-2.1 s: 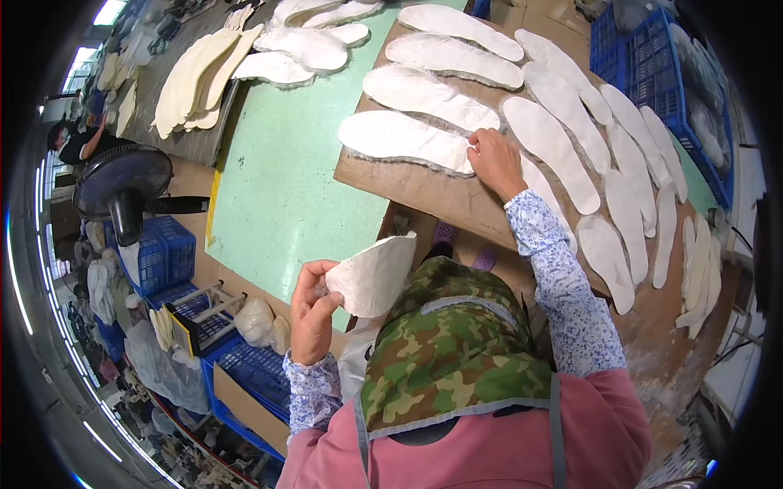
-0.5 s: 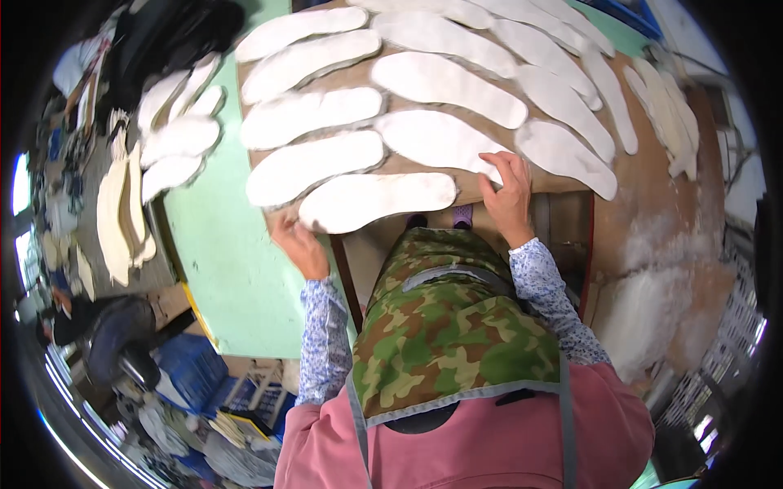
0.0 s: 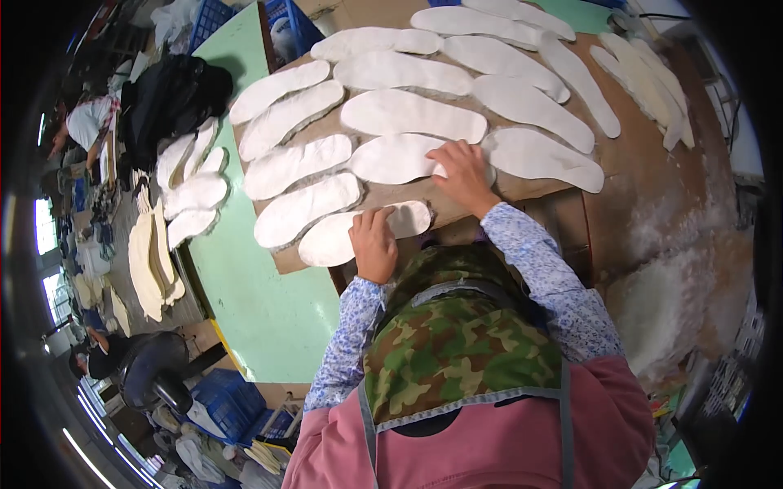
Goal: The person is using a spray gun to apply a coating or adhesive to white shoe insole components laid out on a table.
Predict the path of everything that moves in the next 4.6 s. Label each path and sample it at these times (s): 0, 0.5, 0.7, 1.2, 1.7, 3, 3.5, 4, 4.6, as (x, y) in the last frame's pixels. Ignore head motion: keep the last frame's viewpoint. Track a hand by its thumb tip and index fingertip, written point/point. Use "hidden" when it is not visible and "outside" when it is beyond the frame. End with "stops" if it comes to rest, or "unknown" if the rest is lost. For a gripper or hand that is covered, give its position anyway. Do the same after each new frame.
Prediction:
white insole: (361, 232) (386, 224) (498, 189) stops
white insole: hidden hidden hidden hidden hidden (677, 311) (661, 363) (681, 348) (639, 315)
white insole: (543, 158) (543, 161) (541, 162) (536, 151) (553, 152) hidden (549, 142) stops
white insole: (410, 158) (467, 151) stops
left hand: (385, 233)/(391, 208) (447, 205)/(462, 189) (497, 204)/(512, 184) (519, 191)/(530, 174) (538, 183)/(543, 178) (684, 293)/(693, 305) (655, 353)/(675, 349) (647, 310)/(657, 308) (631, 277)/(645, 269)
right hand: (438, 175)/(432, 156) (555, 191)/(571, 177) (596, 195)/(615, 178) (592, 154)/(594, 146) (624, 177)/(628, 171) (672, 346)/(673, 332) (695, 344)/(695, 330) (711, 372)/(718, 357) (630, 350)/(642, 349)

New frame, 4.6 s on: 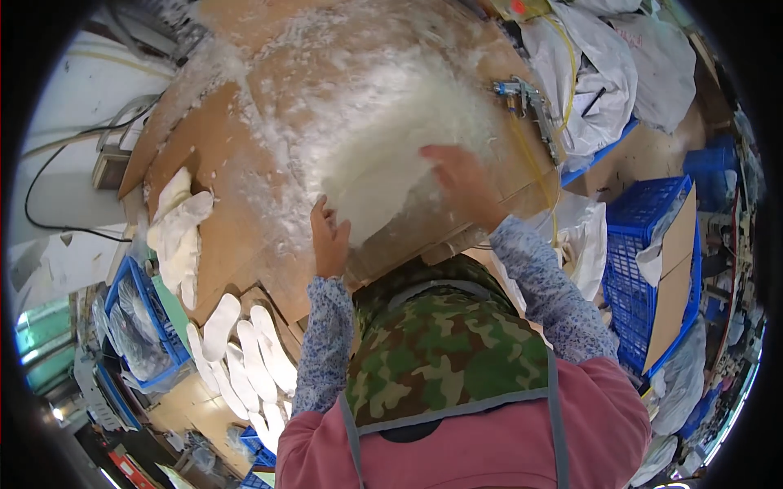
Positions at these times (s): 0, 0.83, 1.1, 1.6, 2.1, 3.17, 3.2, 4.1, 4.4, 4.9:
metal spray gun: (529, 105) (536, 93) (509, 151) (476, 181) (488, 177) (390, 254) (387, 257) (402, 254) (418, 239) (457, 195)
left hand: (344, 220)/(327, 198) (418, 185)/(423, 154) (439, 180)/(444, 150) (440, 186)/(442, 160) unknown
right hand: (435, 176)/(426, 156) (549, 138)/(548, 124) (525, 195)/(512, 178) (504, 218)/(504, 196) (514, 212)/(515, 191) (451, 261)/(439, 237) (450, 264)/(436, 240) (459, 265)/(444, 240) (469, 252)/(456, 226) (489, 220)/(485, 197)

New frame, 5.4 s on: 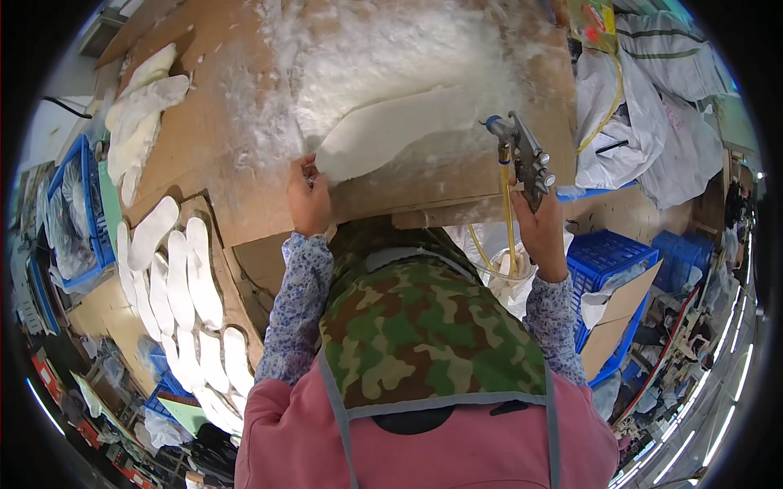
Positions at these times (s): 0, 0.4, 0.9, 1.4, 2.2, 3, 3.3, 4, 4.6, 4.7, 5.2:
white insole: (391, 127) (394, 126) (396, 127) (271, 267) (261, 306) (247, 272) (250, 268) (245, 268) stops
metal spray gun: (524, 153) (492, 172) (551, 126) (535, 140) hidden hidden hidden hidden hidden hidden hidden
white insole: (203, 273) (203, 273) (203, 273) (203, 273) (203, 273) (203, 273) (203, 273) (203, 273) (205, 270) (204, 274) (193, 285)
left hand: (319, 176)/(312, 156) (322, 172)/(315, 151) (324, 173)/(319, 137) (223, 298)/(219, 250) (266, 354)/(256, 351) (262, 331)/(252, 331) (267, 327)/(257, 327) (253, 331)/(252, 329) (262, 327)/(259, 324) stops
right hand: (515, 194)/(520, 178) (491, 213)/(496, 192) (542, 141)/(537, 145) (367, 186)/(329, 149) (256, 287)/(251, 274) (222, 247)/(225, 238) (223, 243)/(220, 233) (221, 234)/(215, 217) (200, 201)/(199, 191) (196, 206)/(195, 199) (184, 203)/(181, 199)

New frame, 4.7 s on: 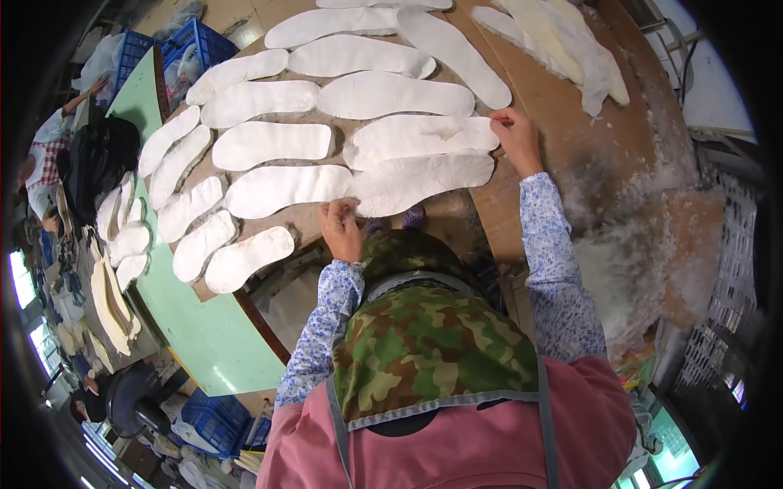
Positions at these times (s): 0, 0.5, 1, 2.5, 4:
white insole: (250, 258) (250, 258) (250, 258) (254, 286) outside
white insole: (421, 181) (423, 180) (426, 179) (426, 151) outside
brown cardboard sheet: (324, 147) (324, 147) (324, 147) (255, 180) outside
white insole: (421, 137) (425, 136) (425, 136) (366, 118) outside
white insole: (288, 188) (288, 188) (288, 188) (259, 202) outside
left hand: (347, 209)/(351, 205) (348, 207)/(352, 204) (338, 215)/(333, 212) (251, 313)/(244, 301) outside
right hand: (491, 123)/(493, 118) (506, 118)/(505, 110) (441, 202)/(433, 185) unknown

